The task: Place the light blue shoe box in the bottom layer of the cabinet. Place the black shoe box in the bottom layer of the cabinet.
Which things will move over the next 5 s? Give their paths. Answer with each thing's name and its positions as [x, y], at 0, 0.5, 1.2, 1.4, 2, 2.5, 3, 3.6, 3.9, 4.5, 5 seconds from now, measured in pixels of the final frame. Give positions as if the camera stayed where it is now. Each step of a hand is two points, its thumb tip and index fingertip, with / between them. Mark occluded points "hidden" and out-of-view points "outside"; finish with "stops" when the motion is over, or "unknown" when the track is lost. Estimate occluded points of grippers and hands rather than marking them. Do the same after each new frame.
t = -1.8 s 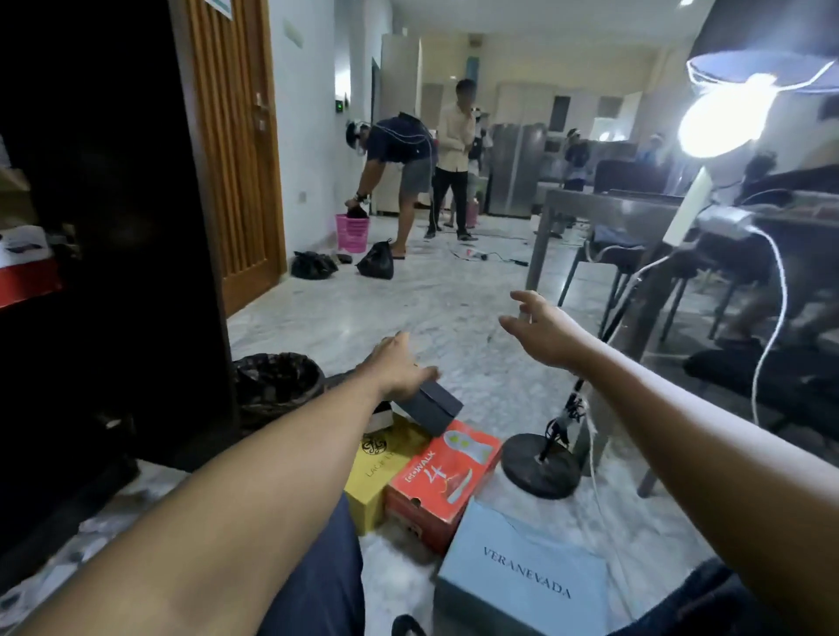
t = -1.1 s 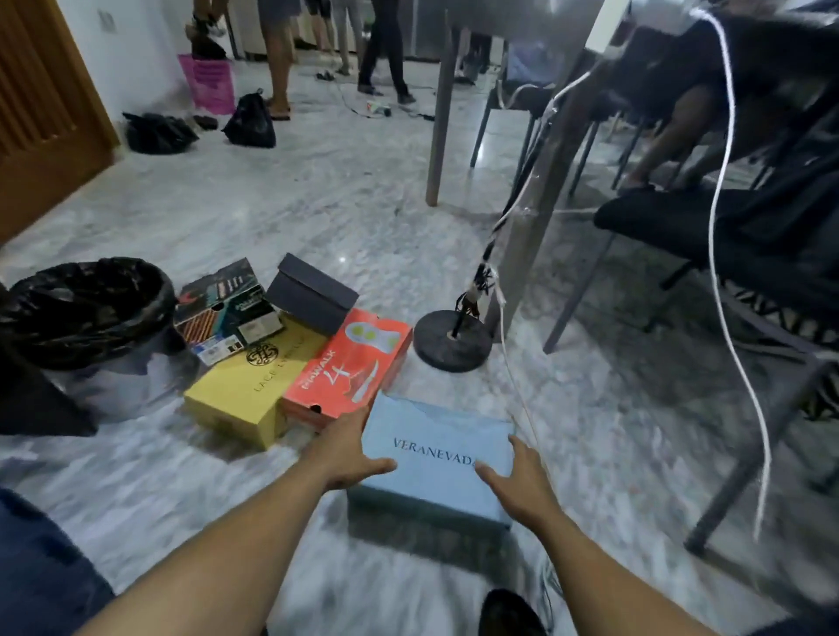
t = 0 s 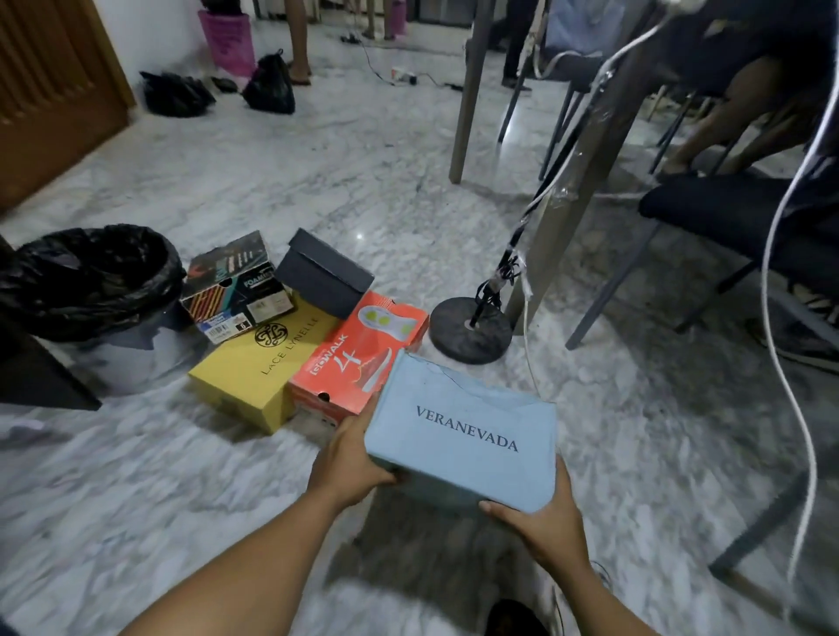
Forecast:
light blue Veranevada shoe box: [463, 434] [247, 266] hidden hidden hidden hidden hidden hidden hidden hidden hidden
left hand: [401, 482]/[383, 387] [211, 341]/[118, 213] unknown
right hand: [483, 513]/[532, 447] [342, 335]/[391, 246] outside unknown

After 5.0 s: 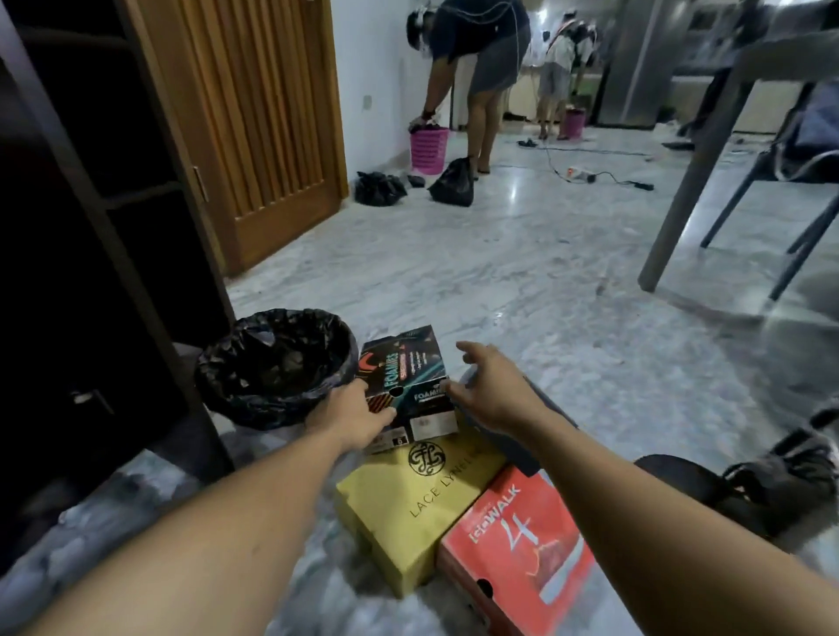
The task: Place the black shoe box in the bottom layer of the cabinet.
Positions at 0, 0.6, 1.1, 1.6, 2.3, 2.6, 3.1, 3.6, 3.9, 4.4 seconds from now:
black patterned Foamies shoe box: [406, 386] [397, 373] [428, 406] [396, 520] [389, 490] [385, 484] [322, 537] hidden hidden hidden
left hand: [399, 410]/[375, 398] [400, 401]/[364, 393] [429, 464]/[398, 428] [350, 609]/[334, 518] [455, 599]/[306, 540] [403, 581]/[303, 530] outside/[224, 534] unknown
right hand: [443, 381]/[460, 338] [394, 385]/[424, 373] [423, 444]/[462, 414] outside/[441, 551] [431, 432]/[472, 377] [438, 458]/[475, 394] [438, 581]/[461, 478] outside/[71, 269] unknown

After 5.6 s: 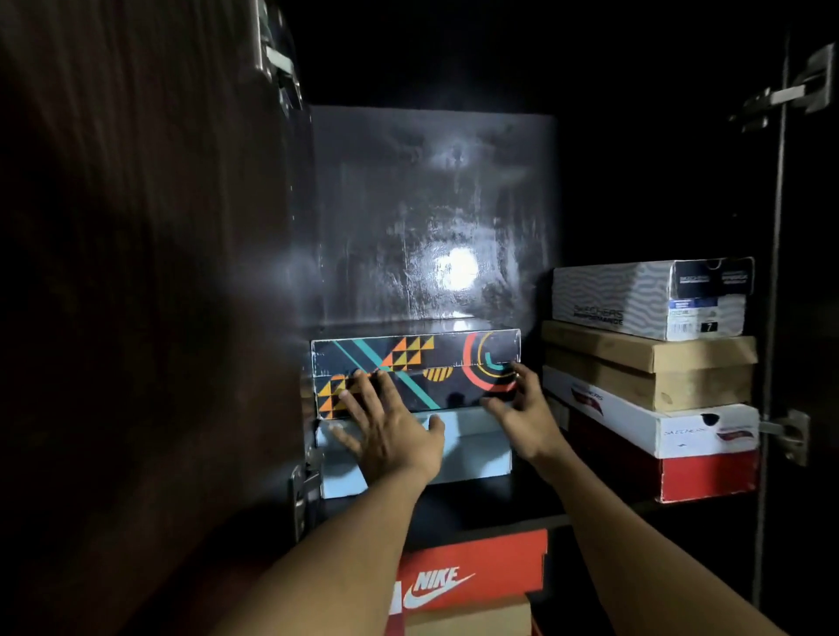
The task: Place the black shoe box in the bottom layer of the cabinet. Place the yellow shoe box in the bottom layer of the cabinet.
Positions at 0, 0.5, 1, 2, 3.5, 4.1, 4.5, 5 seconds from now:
black patterned Foamies shoe box: [417, 374] [396, 388] stops
left hand: [435, 410]/[377, 369] [461, 414]/[404, 380] outside/[776, 591] unknown
right hand: [482, 403]/[505, 369] [499, 435]/[525, 380] outside unknown

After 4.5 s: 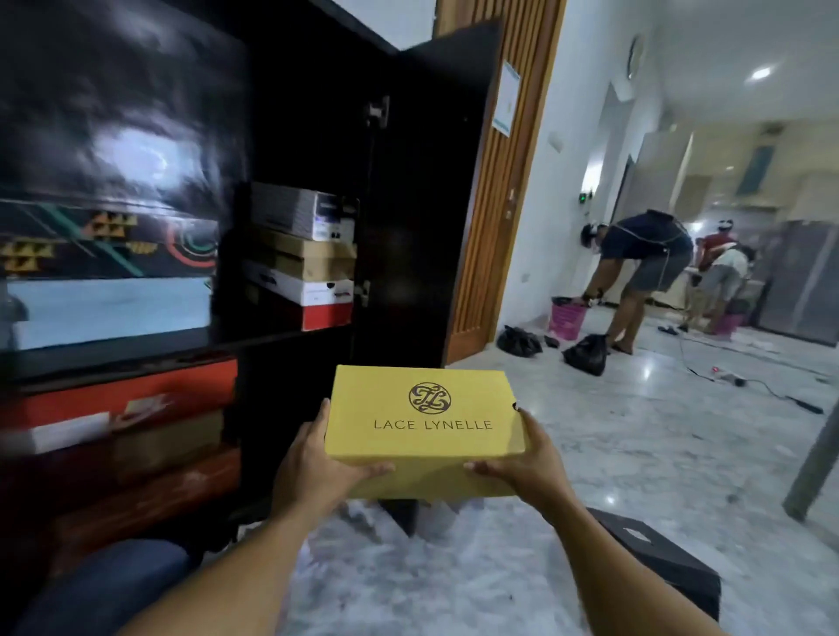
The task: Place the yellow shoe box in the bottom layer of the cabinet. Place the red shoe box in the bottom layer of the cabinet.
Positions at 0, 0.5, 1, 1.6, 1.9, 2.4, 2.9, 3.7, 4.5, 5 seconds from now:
yellow Lace Lynelle shoe box: [425, 429] [283, 275] [197, 188] [139, 187] [125, 184] stops
left hand: [393, 466]/[327, 398] [244, 312]/[164, 253] [164, 189]/[98, 156] [111, 213]/[70, 168] [106, 225]/[61, 182] [123, 229]/[71, 195] [302, 300]/[264, 261] [602, 532]/[567, 494] outside outside
right hand: [465, 468]/[511, 406] [322, 311]/[377, 264] [254, 211]/[288, 199] [200, 233]/[222, 202] [173, 243]/[200, 202] [180, 250]/[206, 212] [325, 298]/[356, 262] [652, 505]/[693, 477] outside outside

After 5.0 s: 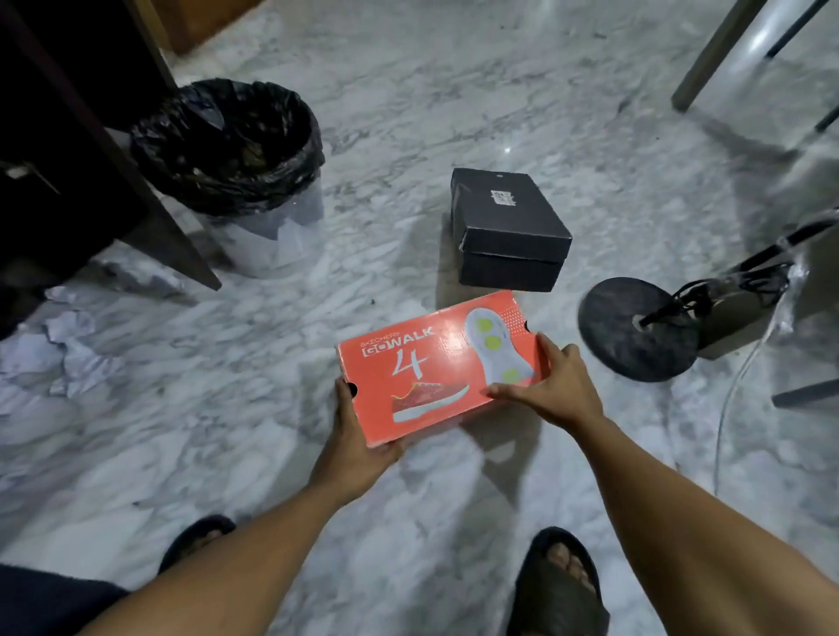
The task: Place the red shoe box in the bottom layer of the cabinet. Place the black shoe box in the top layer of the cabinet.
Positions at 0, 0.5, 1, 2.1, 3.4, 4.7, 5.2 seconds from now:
red GoWalk 4 shoe box: [439, 367] [358, 387] [26, 358] hidden hidden hidden hidden
left hand: [412, 440]/[341, 371] [320, 454]/[245, 361] [17, 445]/outside unknown
right hand: [487, 391]/[525, 345] [405, 439]/[457, 363] [222, 395]/[301, 272] unknown

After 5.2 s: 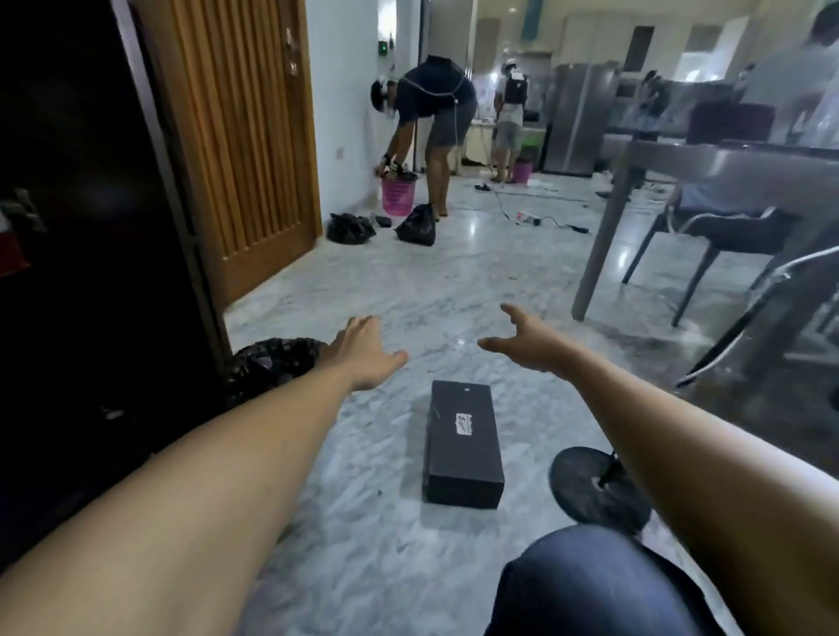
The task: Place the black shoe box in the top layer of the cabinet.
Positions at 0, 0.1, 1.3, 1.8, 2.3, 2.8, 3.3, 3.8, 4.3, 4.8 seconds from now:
plain black Onitsuka Tiger shoe box: [464, 441] [464, 441] [437, 455] [450, 471] [455, 485] [450, 474] [344, 369] outside hidden hidden
left hand: [411, 348]/[377, 314] [430, 381]/[398, 347] [425, 481]/[387, 452] [410, 495]/[396, 447] [432, 525]/[382, 479] [422, 509]/[379, 461] [284, 442]/[192, 350] unknown
right hand: [476, 341]/[502, 304] [492, 371]/[514, 337] [443, 510]/[438, 484] [480, 482]/[515, 452] [491, 524]/[522, 475] [488, 510]/[506, 465] [408, 416]/[446, 343] outside/[77, 3] outside outside

